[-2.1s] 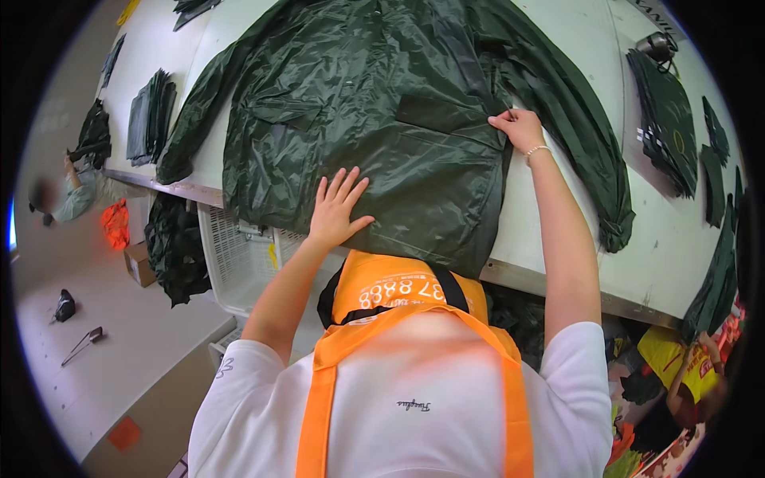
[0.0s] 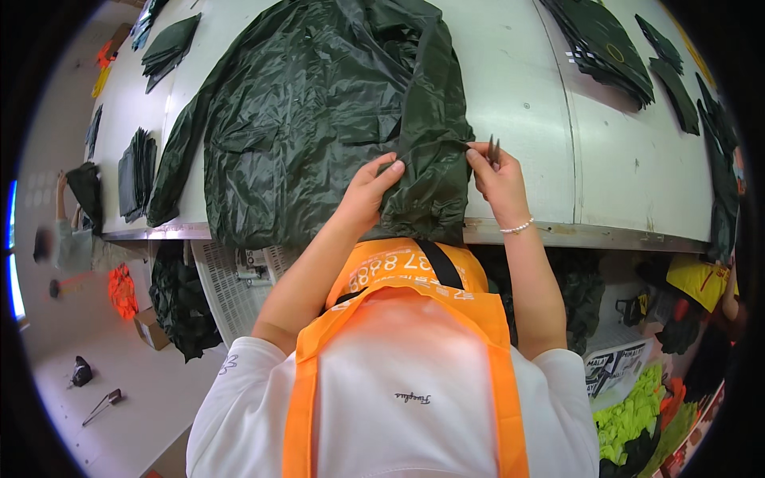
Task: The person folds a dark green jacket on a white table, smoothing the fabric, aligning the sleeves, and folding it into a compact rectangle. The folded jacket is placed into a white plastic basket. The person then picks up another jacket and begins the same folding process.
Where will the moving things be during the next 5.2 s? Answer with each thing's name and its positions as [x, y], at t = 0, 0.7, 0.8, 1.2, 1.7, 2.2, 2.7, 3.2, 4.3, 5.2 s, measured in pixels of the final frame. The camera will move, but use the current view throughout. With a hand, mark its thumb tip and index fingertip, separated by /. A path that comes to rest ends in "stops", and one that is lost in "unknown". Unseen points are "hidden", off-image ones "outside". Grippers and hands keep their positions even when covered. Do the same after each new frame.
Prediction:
dark green rain jacket: [335, 114] [328, 117] [324, 117] [318, 120] stops
small thread snips: [494, 152] [484, 160] [479, 166] [491, 184] [486, 169] [473, 189] [461, 181] [469, 181] [447, 184] [459, 183]
left hand: [401, 162]/[409, 154] [421, 164]/[418, 161] [422, 173]/[417, 159] [416, 176]/[424, 132] [415, 174]/[420, 115] [415, 173]/[421, 119] [437, 189]/[434, 181] [429, 176]/[429, 175] [419, 168]/[420, 166] [419, 170]/[418, 171]
right hand: [469, 156]/[464, 151] [452, 166]/[450, 167] [451, 171]/[451, 172] [451, 177]/[454, 164] [458, 165]/[457, 165] [450, 188]/[452, 174] [449, 174]/[450, 169] [443, 182]/[447, 177] [448, 192]/[450, 178] [444, 196]/[452, 181]

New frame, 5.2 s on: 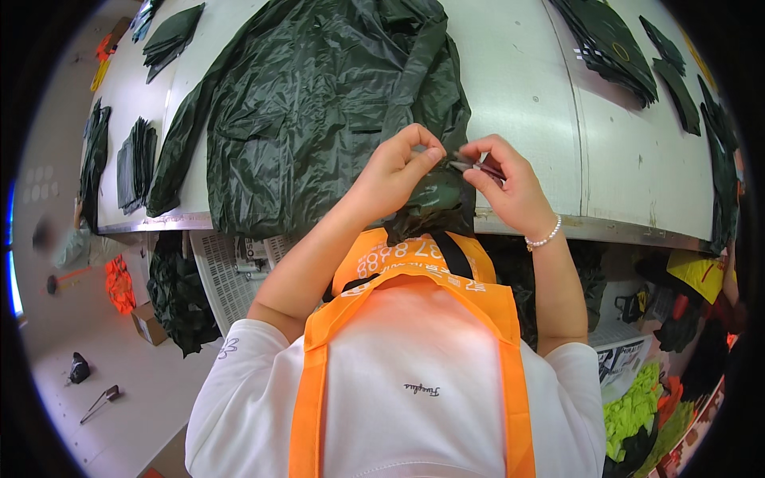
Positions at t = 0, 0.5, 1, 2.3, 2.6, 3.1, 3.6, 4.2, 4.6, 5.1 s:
dark green rain jacket: [335, 105] [339, 108] [326, 107] [339, 105] [337, 106] [336, 103] [331, 107] [341, 107] [351, 105] [355, 106]
small thread snips: [476, 168] hidden hidden [486, 150] [483, 148] [486, 164] [519, 172] [560, 184] [551, 229] [532, 213]
left hand: [436, 155]/[435, 156] [309, 237]/[295, 218] [439, 138]/[454, 126] [451, 132]/[458, 139] [449, 136]/[454, 144] [431, 112]/[445, 122] [421, 106]/[413, 89] [450, 145]/[445, 140] [456, 164]/[460, 153] [467, 194]/[462, 188]
right hand: [462, 181]/[469, 166] [482, 144]/[500, 148] [484, 141]/[488, 135] [482, 155]/[491, 144] [477, 156]/[487, 144] [459, 185]/[461, 156] [462, 156]/[485, 169] [528, 167]/[543, 164] [538, 205]/[541, 198] [520, 221]/[534, 204]

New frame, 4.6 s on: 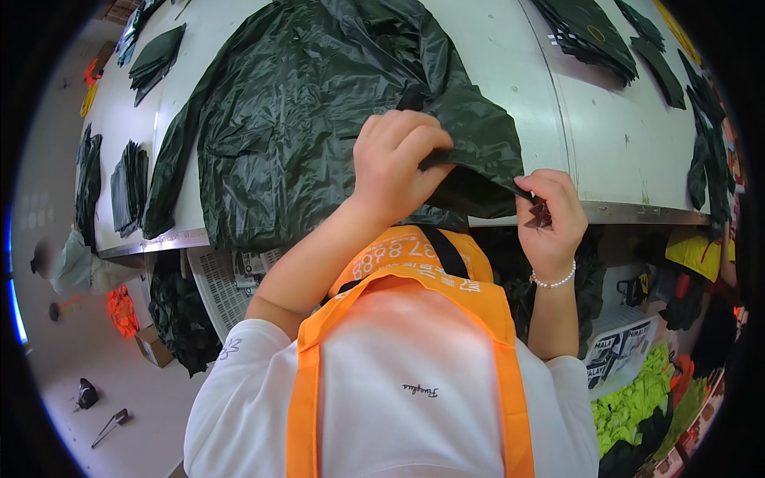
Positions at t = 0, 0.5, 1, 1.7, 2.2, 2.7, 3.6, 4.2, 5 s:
dark green rain jacket: [331, 110] [335, 111] [334, 114] [323, 110] [309, 107] [322, 107] [297, 129] [285, 111] [282, 106]
small thread snips: [539, 213] [517, 198] [500, 200] [508, 201] [432, 102] [389, 59] [313, 214] [335, 161] [361, 107]
left hand: [438, 158]/[440, 146] [451, 186]/[445, 180] [462, 195]/[450, 191] [466, 198]/[460, 183] [294, 237]/[275, 207] [290, 80]/[273, 61] [283, 193]/[291, 176] [322, 165]/[325, 159] [320, 148]/[324, 149]
right hand: [524, 191]/[525, 183] [507, 208]/[519, 189] [494, 201]/[505, 196] [496, 196]/[500, 184] [404, 234]/[398, 205] [394, 65]/[388, 46] [316, 208]/[312, 201] [338, 160]/[332, 151] [352, 112]/[352, 107]

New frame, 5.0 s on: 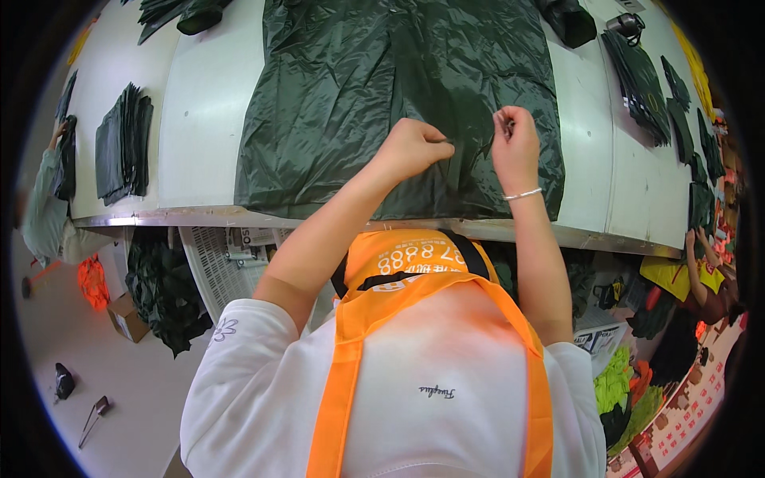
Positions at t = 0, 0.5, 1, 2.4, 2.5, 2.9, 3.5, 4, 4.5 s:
dark green rain jacket: [404, 84] [408, 82] [406, 81] [402, 99] [399, 94] [398, 95] [406, 91] [422, 99] [436, 60]
small thread snips: [504, 124] [478, 142] [492, 134] hidden hidden [406, 177] [512, 184] [560, 190] hidden
left hand: [448, 149]/[443, 147] [457, 143]/[451, 144] [455, 140]/[449, 140] [365, 196]/[364, 186] [362, 187]/[361, 180] [370, 179]/[369, 178] [373, 173]/[369, 173] [421, 183]/[420, 150] [468, 150]/[464, 108]
right hand: [491, 124]/[495, 120] [474, 147]/[482, 140] [481, 138]/[486, 135] [485, 141]/[489, 140] [436, 187]/[443, 176] [404, 175]/[406, 168] [403, 170]/[407, 163] [536, 193]/[555, 175] [564, 219]/[565, 212]

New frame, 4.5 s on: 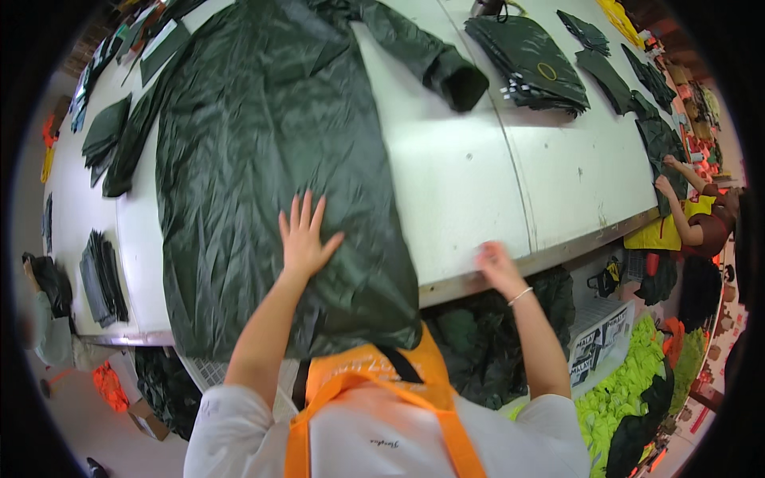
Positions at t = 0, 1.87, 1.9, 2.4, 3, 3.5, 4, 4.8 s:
dark green rain jacket: [281, 167] outside outside [118, 292] [215, 245] [187, 227] [183, 234] [262, 179]
left hand: [341, 237]/[322, 200] outside outside [146, 406]/[142, 388] [161, 284]/[143, 281] [135, 260]/[125, 263] [126, 253]/[122, 261] [189, 305]/[170, 294]
right hand: [477, 261]/[480, 251] [668, 439]/[693, 406] unknown

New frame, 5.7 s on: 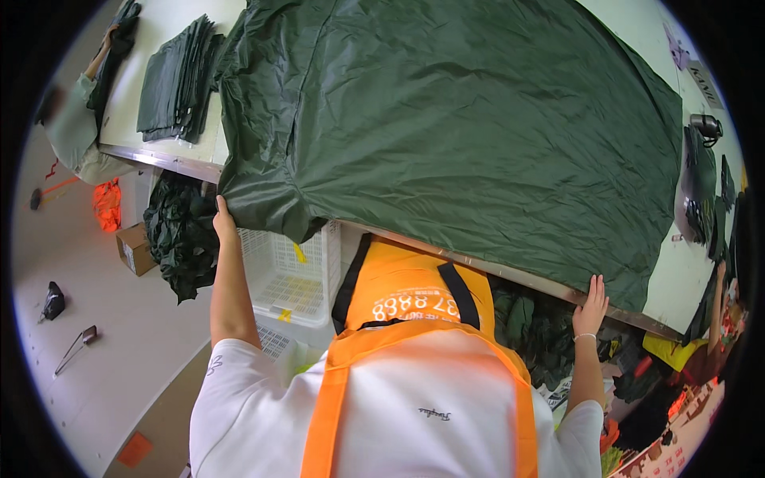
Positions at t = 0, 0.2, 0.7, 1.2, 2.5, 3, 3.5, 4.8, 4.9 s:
dark green rain jacket: [448, 125] [447, 133] [470, 93] [451, 87] [424, 88] [445, 76] [486, 79] [444, 81] [435, 102]
left hand: [219, 197]/[232, 207] [222, 214]/[234, 222] [160, 65]/[181, 66] [238, 120]/[226, 107] [236, 113]/[236, 106] [254, 102]/[248, 99] [400, 80]/[414, 62] [337, 99]/[339, 68] [323, 128]/[324, 95]
right hand: [584, 308]/[595, 280] [584, 315]/[586, 311] [673, 194]/[675, 188] [577, 190]/[586, 167] [316, 191]/[329, 187] [541, 101]/[556, 99] [593, 232]/[575, 231] [553, 153]/[561, 124] [540, 179]/[550, 148]

